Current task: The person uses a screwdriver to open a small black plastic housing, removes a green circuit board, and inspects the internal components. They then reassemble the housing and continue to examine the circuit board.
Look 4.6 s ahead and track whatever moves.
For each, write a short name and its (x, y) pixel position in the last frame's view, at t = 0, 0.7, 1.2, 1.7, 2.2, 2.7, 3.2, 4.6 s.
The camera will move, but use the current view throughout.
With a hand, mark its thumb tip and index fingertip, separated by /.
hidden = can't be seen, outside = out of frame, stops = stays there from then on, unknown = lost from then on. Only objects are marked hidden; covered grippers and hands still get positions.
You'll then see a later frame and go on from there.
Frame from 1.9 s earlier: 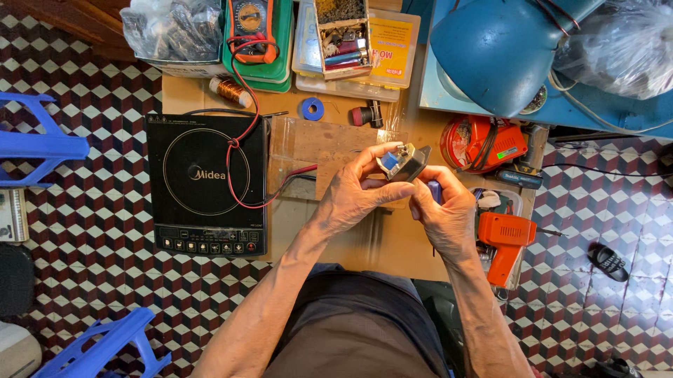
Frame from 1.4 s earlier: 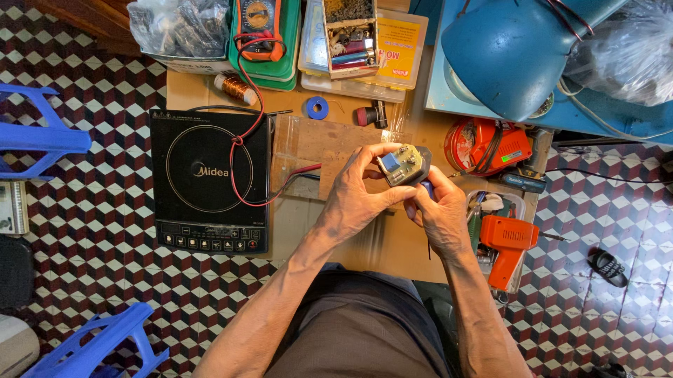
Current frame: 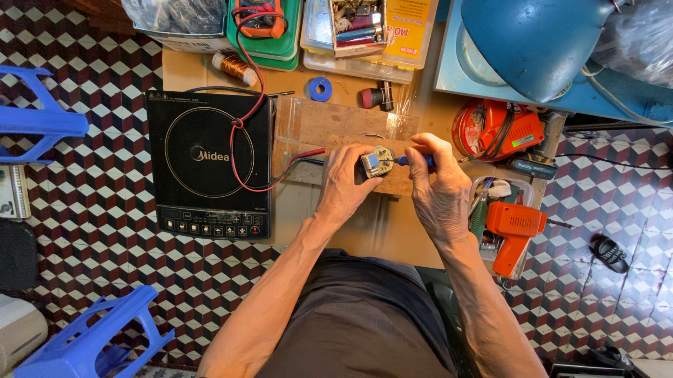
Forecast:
small black plastic housing with blue and cream component: (375, 163) (375, 162) (372, 164) (370, 165) (369, 169) (339, 156) (297, 151) (311, 156)
small blue-handled screwdriver: (412, 161) (399, 160) (392, 155) (388, 154) (389, 162) (446, 131) (434, 118) (455, 198)
left hand: (378, 182)/(371, 151) (378, 182)/(371, 149) (377, 179)/(372, 147) (377, 180)/(371, 148) (375, 184)/(369, 154) (348, 171)/(332, 137) (273, 138)/(297, 126) (298, 145)/(314, 140)
right hand: (409, 151)/(418, 138) (402, 154)/(409, 140) (388, 156)/(399, 151) (389, 157)/(393, 151) (390, 168)/(393, 161) (455, 150)/(446, 132) (434, 142)/(440, 135) (450, 210)/(459, 206)

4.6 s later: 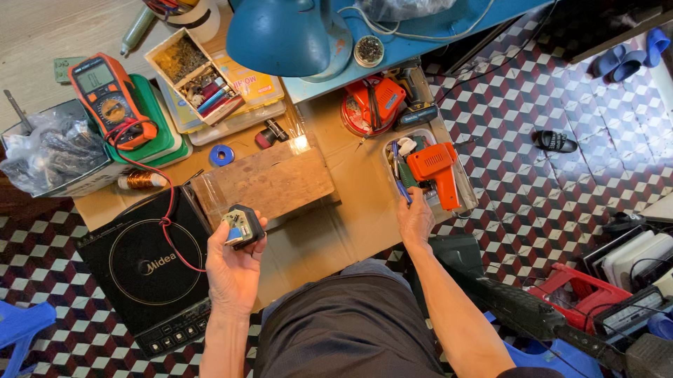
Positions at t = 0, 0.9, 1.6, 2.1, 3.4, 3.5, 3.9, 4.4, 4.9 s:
small black plastic housing with blue and cream component: (242, 226) (281, 232) (291, 231) (284, 233) (217, 217) (212, 218) (214, 190) (245, 195) (245, 199)
orange soldering gun: (436, 168) (413, 180) (434, 173) (424, 172) (409, 183) stops
large purple-handled screwdriver: hidden hidden hidden hidden outside outside (129, 178) (306, 227) (290, 240)
left hand: (222, 224)/(239, 212) (265, 231)/(279, 216) (276, 233)/(288, 218) (268, 233)/(287, 221) (198, 220)/(219, 204) (190, 219)/(214, 202) (192, 188)/(212, 177) (222, 190)/(240, 184) (220, 199)/(238, 190)
right hand: (403, 198)/(409, 191) (408, 207)/(417, 204) (425, 198)/(430, 203) (423, 202)/(431, 198) outside outside (234, 176)/(242, 151) (342, 228)/(334, 213) (323, 234)/(316, 214)

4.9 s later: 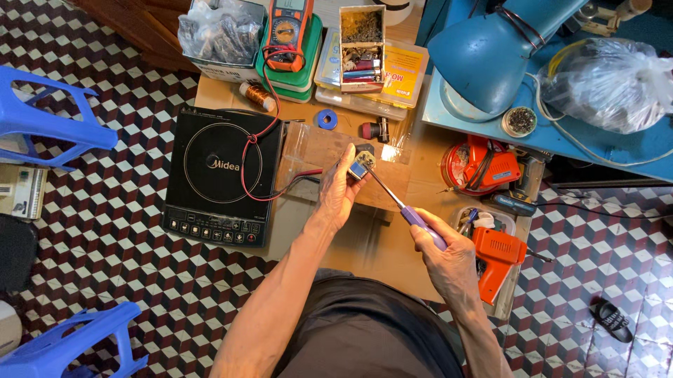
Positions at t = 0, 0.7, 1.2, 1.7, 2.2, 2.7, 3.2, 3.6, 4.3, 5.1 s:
large purple-handled screwdriver: (408, 212) (405, 209) (405, 208) (405, 209) (398, 212) (397, 205) (397, 207) (399, 201) (412, 211) (414, 206)
left hand: (348, 149)/(359, 153) (345, 149)/(356, 152) (347, 150)/(358, 152) (346, 152)/(357, 152) (345, 154)/(356, 155) (344, 146)/(355, 147) (351, 151)/(356, 150) (354, 151)/(359, 151) (359, 157)/(366, 155) (358, 161)/(366, 155)
right hand: (415, 231)/(414, 212) (415, 225)/(411, 209) (414, 225)/(411, 209) (419, 223)/(410, 211) (405, 217)/(395, 207) (403, 215)/(397, 204) (398, 217)/(394, 202) (405, 222)/(402, 197) (419, 204)/(409, 217) (410, 209)/(424, 205)

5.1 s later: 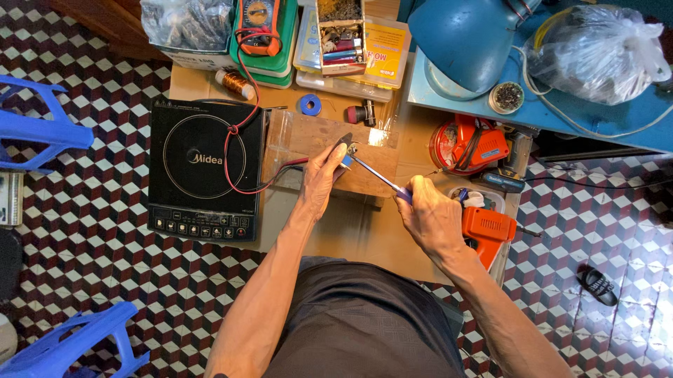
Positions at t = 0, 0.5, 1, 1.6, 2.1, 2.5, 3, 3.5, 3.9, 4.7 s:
small black plastic housing with blue and cream component: (346, 151) (348, 153) (354, 158) (353, 156) (352, 159) (354, 157) (356, 159) (356, 162) (348, 158) (350, 154)
large purple-handled screwdriver: (402, 193) (398, 190) (396, 182) (395, 181) (413, 185) (413, 186) (406, 188) (403, 222) (416, 220) (394, 210)
right hand: (397, 197)/(412, 192) (393, 197)/(408, 190) (392, 186)/(405, 188) (386, 181)/(399, 182) (382, 177)/(397, 180) (381, 174)/(393, 178) (381, 178)/(395, 178) (392, 167)/(382, 172) (399, 218)/(396, 224) (392, 216)/(387, 197)

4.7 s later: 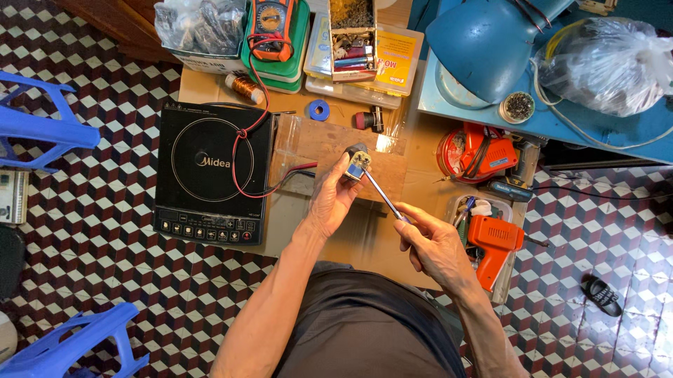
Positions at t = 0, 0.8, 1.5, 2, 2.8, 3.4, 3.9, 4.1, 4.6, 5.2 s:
small black plastic housing with blue and cream component: (357, 162) (356, 162) (361, 162) (360, 164) (367, 168) (368, 165) (370, 165) (372, 165) (361, 161) (359, 167)
large purple-handled screwdriver: (402, 218) (399, 216) (399, 196) (395, 192) (401, 201) (393, 201) (395, 199) (397, 198) (403, 204) (410, 224)
left hand: (343, 157)/(355, 155) (343, 159)/(357, 155) (354, 162)/(362, 152) (355, 164)/(360, 152) (361, 170)/(368, 155) (360, 170)/(366, 150) (361, 168)/(368, 149) (365, 169)/(369, 151) (347, 154)/(359, 155) (346, 159)/(357, 161)
right hand: (400, 225)/(394, 205) (402, 222)/(394, 208) (398, 199)/(404, 200) (393, 192)/(397, 193) (381, 176)/(379, 182) (380, 172)/(379, 171) (382, 171)/(382, 174) (383, 173)/(380, 175) (390, 177)/(389, 181) (400, 197)/(392, 199)

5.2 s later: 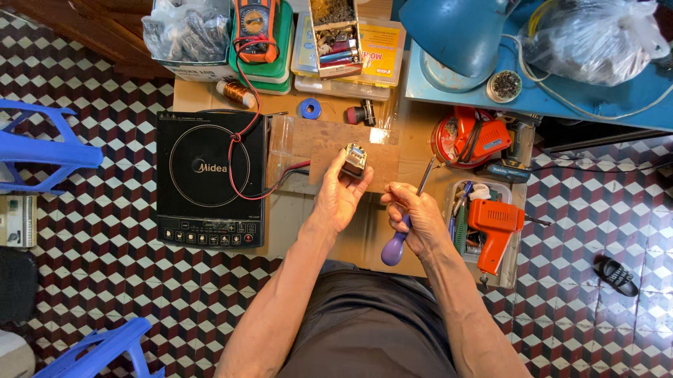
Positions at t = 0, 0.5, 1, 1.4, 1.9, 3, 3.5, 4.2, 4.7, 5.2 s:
small black plastic housing with blue and cream component: (354, 161) (371, 164) (401, 138) (394, 134) (385, 149) (368, 161) stops
large purple-handled screwdriver: (409, 213) (417, 228) (434, 228) (476, 196) (486, 175) (417, 148) (423, 148) (415, 149) (411, 145) (405, 143)
left hand: (340, 153)/(352, 155) (357, 149)/(371, 160) (390, 124)/(393, 143) (381, 100)/(409, 125) (375, 118)/(390, 138) (372, 173)/(369, 147) (373, 171)/(370, 148) (371, 177)/(370, 147) stops
right hand: (396, 187)/(389, 190) (418, 214)/(409, 200) (431, 221)/(426, 206) (493, 184)/(469, 175) (457, 170)/(461, 163) (400, 149)/(411, 139) (403, 150)/(416, 140) (393, 156)/(405, 139) (403, 138)/(428, 120) (400, 135)/(409, 123)

